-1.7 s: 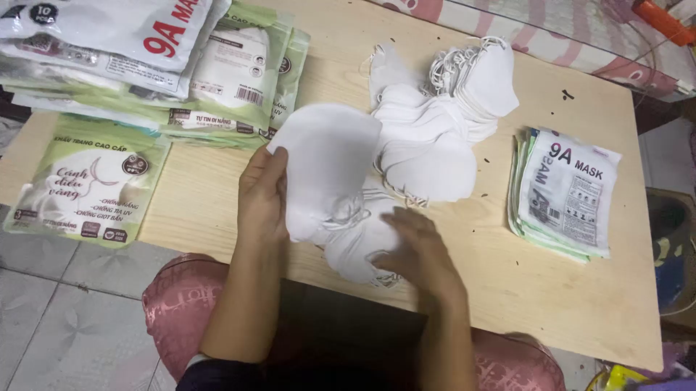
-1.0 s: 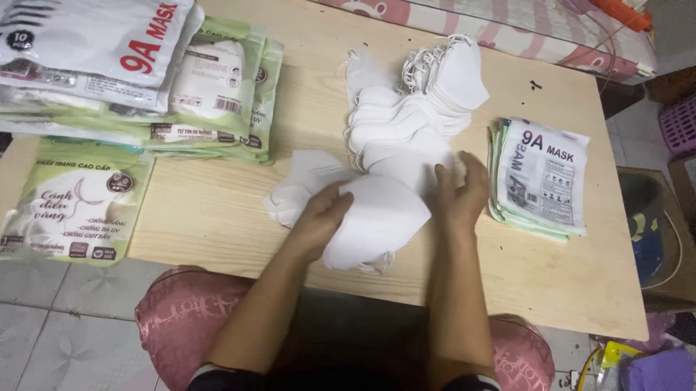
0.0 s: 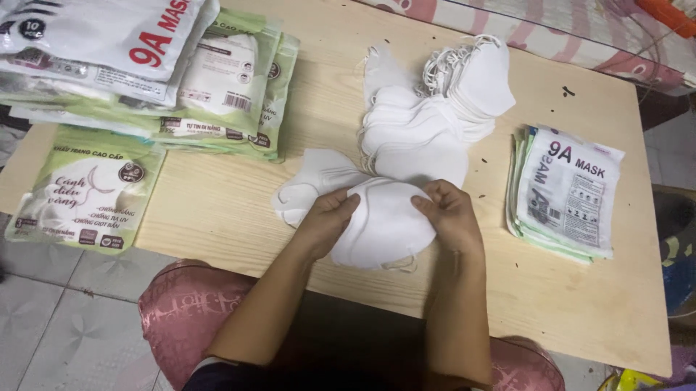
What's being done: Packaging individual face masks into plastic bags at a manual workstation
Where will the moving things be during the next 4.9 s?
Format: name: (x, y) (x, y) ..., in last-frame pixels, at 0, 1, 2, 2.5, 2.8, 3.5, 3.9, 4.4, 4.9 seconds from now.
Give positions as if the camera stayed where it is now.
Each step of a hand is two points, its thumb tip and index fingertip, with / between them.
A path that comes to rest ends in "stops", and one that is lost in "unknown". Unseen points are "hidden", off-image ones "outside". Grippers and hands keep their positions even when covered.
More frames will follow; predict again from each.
white folded face mask: (422, 161) (419, 171) (426, 170) (477, 173) (394, 230) (385, 218) (384, 231) (381, 227) (376, 231)
left hand: (359, 193)/(371, 190) (361, 195)/(370, 193) (362, 195)/(370, 193) (363, 196)/(370, 195) (354, 201)/(362, 203) (360, 200)/(369, 199) stops
right hand: (416, 198)/(424, 193) (449, 177)/(467, 171) (460, 179)/(476, 169) (513, 179)/(519, 176) (423, 202)/(428, 191) (417, 192)/(427, 185) (414, 204)/(419, 193) (412, 198)/(419, 192) (403, 201)/(409, 195)

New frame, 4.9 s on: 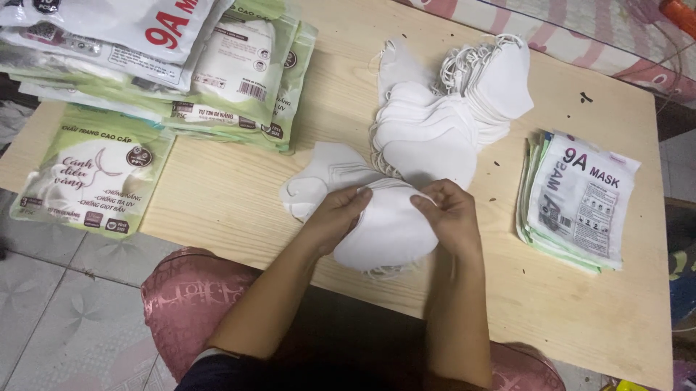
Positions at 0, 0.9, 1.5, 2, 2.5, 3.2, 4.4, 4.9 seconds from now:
white folded face mask: (430, 157) (481, 168) (399, 224) (389, 229) (431, 225) hidden hidden hidden
white folded face mask: hidden hidden (429, 149) (429, 149) (429, 149) (429, 149) (422, 158) (470, 176)
left hand: (371, 191)/(382, 193) (372, 197)/(376, 180) (361, 186)/(375, 188) (370, 191)/(379, 193) (370, 200)/(377, 197) (377, 202)/(386, 200) (377, 210)/(378, 220) (376, 209)/(374, 223)
right hand: (416, 199)/(423, 194) (519, 179)/(528, 181) (426, 202)/(428, 189) (415, 206)/(415, 194) (476, 195)/(474, 193) (440, 177)/(438, 177) (453, 164)/(462, 163) (522, 177)/(534, 174)

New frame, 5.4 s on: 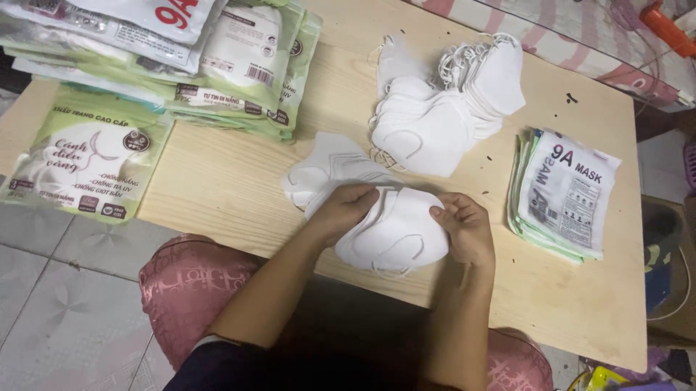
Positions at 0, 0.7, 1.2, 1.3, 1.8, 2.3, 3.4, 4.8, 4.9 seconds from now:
stack of white face masks: (378, 232) (375, 232) (381, 231) (383, 231) (370, 227) (384, 229) (346, 186) (283, 182) (288, 180)
loose pile of white face masks: (328, 174) (328, 174) (328, 174) (328, 174) (328, 174) (328, 174) (328, 174) (343, 171) (342, 172)
white folded face mask: (400, 229) (394, 227) (403, 231) (406, 232) (419, 231) (398, 227) hidden hidden hidden
left hand: (376, 189)/(387, 195) (379, 195)/(390, 194) (372, 192)/(381, 191) (373, 193)/(382, 193) (376, 186)/(385, 189) (378, 199)/(385, 200) (314, 156)/(322, 141) (278, 149)/(285, 128) (279, 151)/(285, 130)
right hand: (434, 207)/(438, 199) (423, 210)/(426, 204) (414, 219)/(423, 204) (418, 218)/(426, 206) (455, 217)/(464, 212) (425, 212)/(430, 210) (422, 200)/(427, 192) (331, 164)/(355, 144) (334, 166)/(356, 148)

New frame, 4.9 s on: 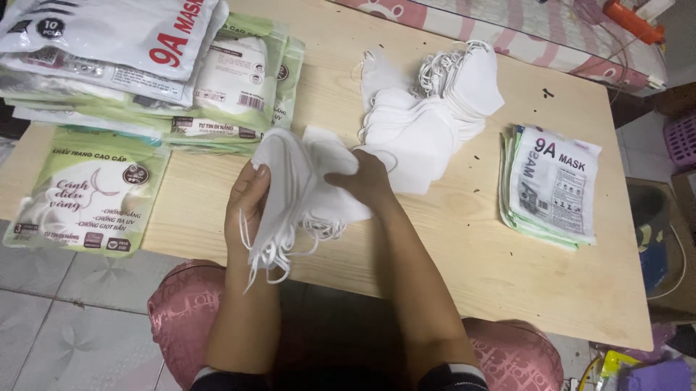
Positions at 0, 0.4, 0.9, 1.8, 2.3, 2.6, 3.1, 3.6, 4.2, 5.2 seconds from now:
stack of white face masks: (281, 195) (316, 198) (380, 233) (382, 219) (379, 213) (375, 216) (378, 220) (375, 218) (373, 213) (376, 221)
loose pile of white face masks: (332, 182) (370, 157) (357, 145) stops
white folded face mask: hidden hidden (389, 169) (458, 166) (381, 213) hidden hidden hidden hidden hidden
white folded face mask: hidden hidden hidden hidden hidden (386, 159) (392, 167) (458, 157) (378, 210) hidden
left hand: (270, 168)/(273, 148) (291, 173)/(298, 158) (373, 203)/(384, 191) (367, 193)/(376, 189) (365, 188)/(373, 183) (359, 190)/(367, 187) (365, 194)/(372, 192) (360, 193)/(367, 194) (358, 188)/(363, 182) (367, 197)/(374, 194)
right hand: (324, 177)/(344, 158) (376, 159)/(392, 129) (402, 176)/(422, 155) (502, 165)/(501, 168) (405, 189)/(406, 187) (397, 177)/(416, 161) (405, 179)/(416, 168) (486, 168)/(481, 165) (398, 184)/(393, 184) (406, 183)/(421, 181)

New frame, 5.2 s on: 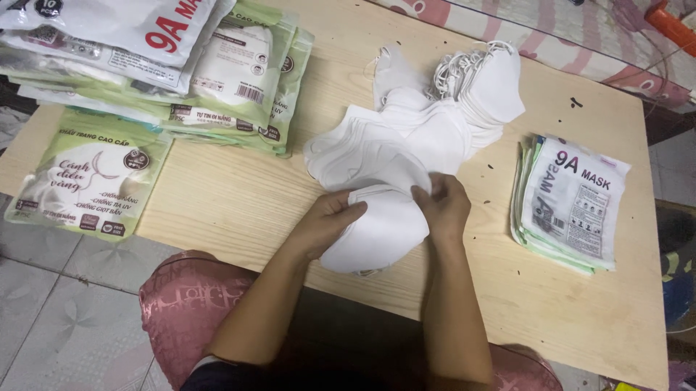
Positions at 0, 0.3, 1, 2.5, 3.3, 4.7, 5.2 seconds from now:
white folded face mask: (394, 172) (433, 168) (389, 217) hidden hidden hidden hidden
white folded face mask: hidden hidden hidden (390, 161) (390, 161) (374, 230) hidden
left hand: (368, 202)/(376, 199) (367, 200)/(375, 198) (356, 188)/(367, 183) (371, 202)/(378, 201) (342, 197)/(351, 193) (357, 202)/(364, 199) (361, 210)/(368, 209)
right hand: (414, 190)/(429, 189) (465, 176)/(479, 177) (415, 194)/(422, 183) (430, 231)/(388, 230) (417, 170)/(430, 158) (399, 207)/(404, 207) (405, 185)/(425, 170)

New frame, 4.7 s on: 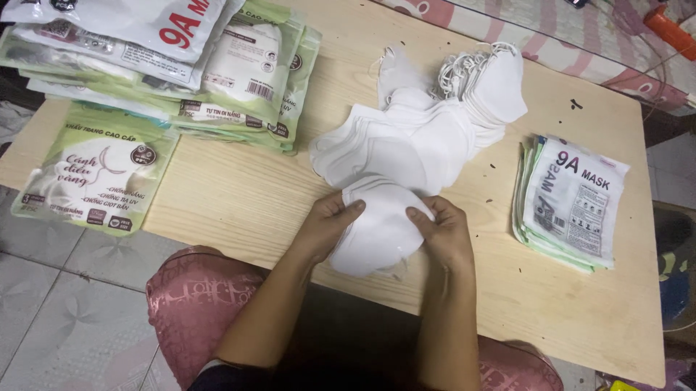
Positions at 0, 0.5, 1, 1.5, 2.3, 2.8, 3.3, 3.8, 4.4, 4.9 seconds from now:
stack of white face masks: (378, 226) (381, 234) (379, 235) (377, 231) (377, 233) (379, 235) (378, 235) (378, 238) (377, 240) (369, 243)
white folded face mask: (391, 161) (391, 161) (463, 169) (394, 227) (394, 230) hidden hidden hidden hidden hidden
white folded face mask: hidden hidden hidden (383, 157) (383, 157) (383, 157) (385, 151) (422, 151) (389, 231) (414, 228)
left hand: (365, 199)/(371, 196) (369, 207)/(375, 206) (367, 206)/(374, 205) (361, 197)/(371, 198) (367, 200)/(375, 197) (372, 209)/(376, 204) (371, 218)/(371, 185) (367, 213)/(378, 207) (366, 202)/(376, 212) (362, 198)/(374, 207)
right hand: (406, 204)/(411, 204) (410, 183)/(430, 169) (511, 182)/(522, 180) (435, 215)/(438, 206) (435, 212)/(434, 208) (423, 170)/(430, 161) (421, 155)/(424, 147) (476, 154)/(480, 148) (427, 213)/(430, 208) (460, 207)/(462, 202)

